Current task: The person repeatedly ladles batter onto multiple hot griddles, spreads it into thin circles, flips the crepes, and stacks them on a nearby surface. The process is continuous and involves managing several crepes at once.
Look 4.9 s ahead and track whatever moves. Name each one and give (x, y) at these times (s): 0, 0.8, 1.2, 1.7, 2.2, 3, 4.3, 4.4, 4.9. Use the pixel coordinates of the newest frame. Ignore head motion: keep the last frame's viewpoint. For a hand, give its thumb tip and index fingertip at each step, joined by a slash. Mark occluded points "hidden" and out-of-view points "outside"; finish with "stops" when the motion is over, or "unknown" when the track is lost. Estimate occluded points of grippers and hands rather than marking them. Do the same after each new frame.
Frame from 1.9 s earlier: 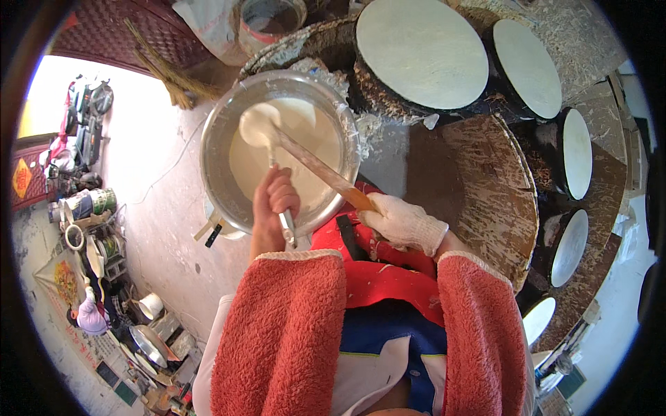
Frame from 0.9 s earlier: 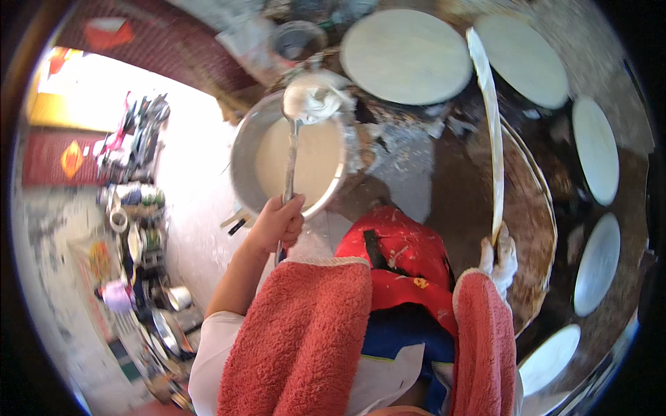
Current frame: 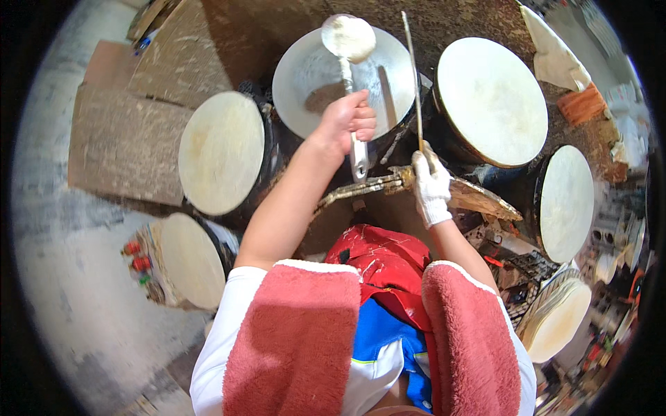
metal ladle: (347, 78) (251, 23) (212, 72) (185, 125) (189, 149) (192, 204) (160, 248) (161, 244) (164, 233)
long wooden spatula: (415, 88) (362, 56) (354, 61) (348, 65) (336, 71) (324, 86) (312, 116) (292, 111) (315, 131)
left hand: (367, 89)/(357, 103) (262, 43)/(255, 59) (221, 99)/(217, 112) (203, 148)/(205, 165) (211, 170)/(218, 185) (224, 223)/(236, 238) (176, 260)/(181, 275) (177, 257)/(181, 272) (179, 246)/(182, 262)
right hand: (418, 155)/(423, 144) (364, 103)/(369, 102) (357, 104)/(360, 106) (376, 103)/(379, 101) (385, 95)/(384, 93) (378, 92)/(375, 91) (311, 157)/(304, 172) (302, 155)/(300, 173) (327, 164)/(315, 179)

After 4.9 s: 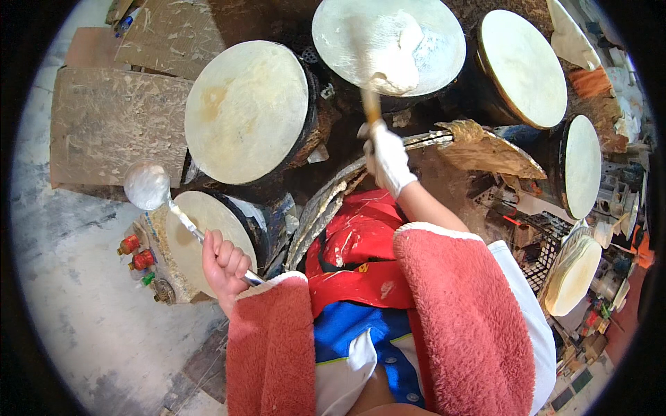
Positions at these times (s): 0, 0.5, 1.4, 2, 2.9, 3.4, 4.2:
metal ladle: (182, 216) (211, 183) (294, 169) (388, 78) (397, 61) (333, 135) (246, 287)
long wooden spatula: (366, 83) (426, 73) (444, 43) (429, 56) (409, 58) (377, 91) (301, 71)
left hand: (204, 231)/(212, 252) (236, 207)/(246, 232) (322, 198)/(339, 227) (396, 103)/(392, 118) (397, 65)/(400, 74) (349, 166)/(361, 184) (264, 308)/(271, 320)
right hand: (381, 119)/(367, 135) (437, 118)/(424, 135) (472, 88)/(465, 106) (458, 105)/(451, 113) (444, 105)/(440, 126) (437, 130)/(433, 134) (300, 124)/(309, 138)

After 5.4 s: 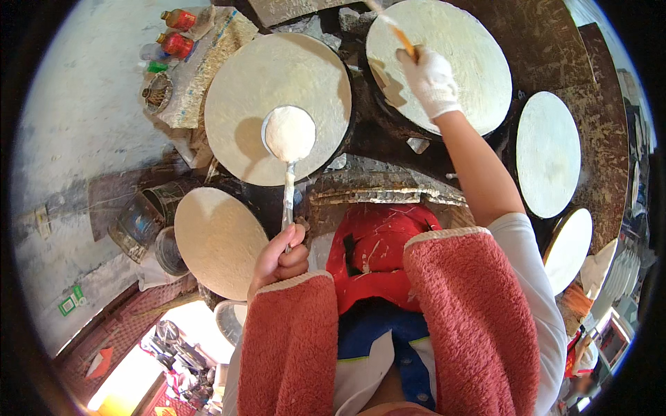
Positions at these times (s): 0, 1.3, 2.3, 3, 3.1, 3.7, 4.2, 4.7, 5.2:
metal ladle: (289, 179) (376, 168) (369, 191) (399, 150) (450, 184) (523, 294) (524, 310) (510, 301) (379, 311)
long wooden spatula: (393, 29) (333, 194) (375, 247) (356, 243) (408, 250) (505, 304) (509, 319) (486, 319) (348, 318)
thin round crepe: (447, 64) (447, 64) (445, 66) (574, 103) (587, 158) (504, 383) (448, 382) (453, 387) hidden
left hand: (291, 225)/(291, 245) (374, 198)/(378, 213) (372, 240)/(383, 236) (379, 254)/(367, 259) (414, 246)/(405, 251) (509, 294)/(508, 309) (516, 310)/(512, 322) (490, 313)/(488, 320) (401, 319)/(389, 330)
right hand: (400, 56)/(411, 61) (400, 229)/(393, 219) (482, 115)/(480, 105) (608, 159)/(606, 156) (607, 204)/(605, 197) (484, 410)/(483, 407) (414, 398)/(413, 393) (458, 383)/(456, 381) (423, 339)/(421, 316)

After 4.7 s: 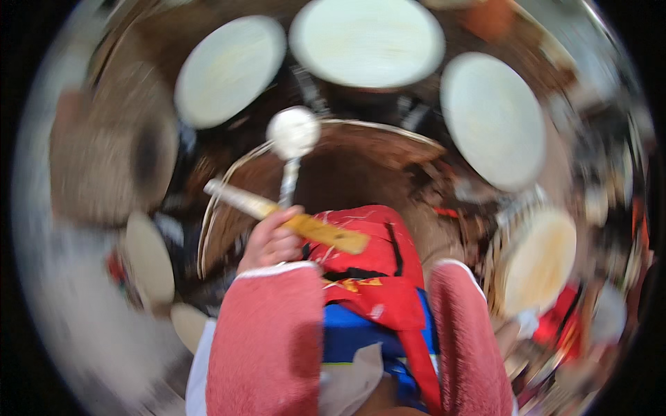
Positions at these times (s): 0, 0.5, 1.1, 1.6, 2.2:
metal ladle: (290, 172) (241, 299) (321, 369) (306, 357) outside
long wooden spatula: (286, 217) (245, 320) (276, 365) (289, 361) (272, 415)
left hand: (289, 207)/(278, 219) (260, 291)/(267, 306) (324, 364)/(331, 365) (306, 353)/(314, 357) outside
right hand: (537, 253)/(537, 252) (266, 294)/(239, 278) (276, 351)/(274, 348) (282, 356)/(284, 347) (261, 391)/(264, 390)

